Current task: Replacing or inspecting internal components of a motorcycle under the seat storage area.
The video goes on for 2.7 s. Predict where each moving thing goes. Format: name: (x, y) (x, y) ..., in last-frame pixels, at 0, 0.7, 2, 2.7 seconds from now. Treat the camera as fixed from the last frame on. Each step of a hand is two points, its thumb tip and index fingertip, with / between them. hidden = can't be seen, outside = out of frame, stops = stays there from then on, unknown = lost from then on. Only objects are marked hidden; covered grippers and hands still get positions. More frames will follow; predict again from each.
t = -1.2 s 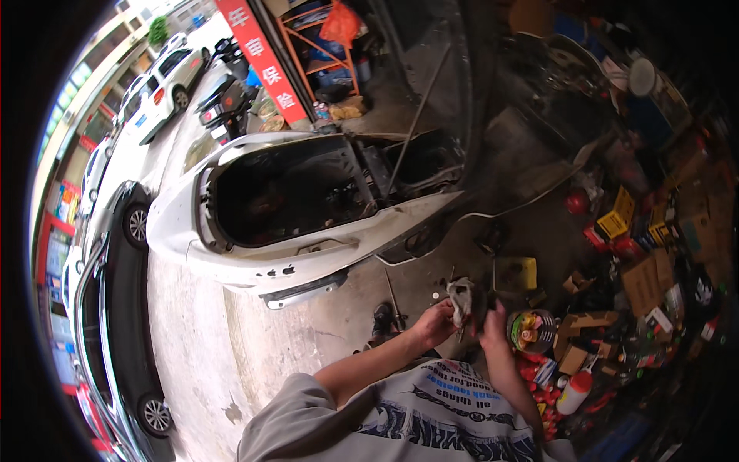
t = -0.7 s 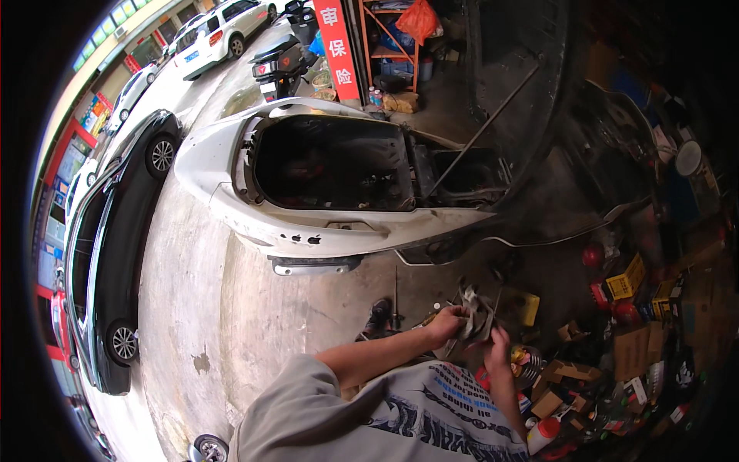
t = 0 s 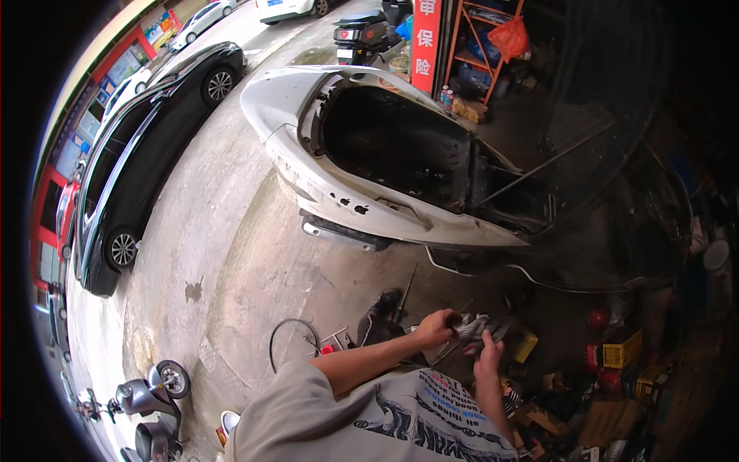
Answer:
dirty grey rag: (470, 329) (328, 267) (169, 254) (151, 257)
left hand: (450, 330)/(459, 317) (318, 266)/(320, 265) (172, 255)/(170, 257) (154, 256)/(154, 259)
right hand: (486, 331)/(489, 329) (340, 262)/(340, 261) (175, 250)/(176, 251) (149, 254)/(150, 254)

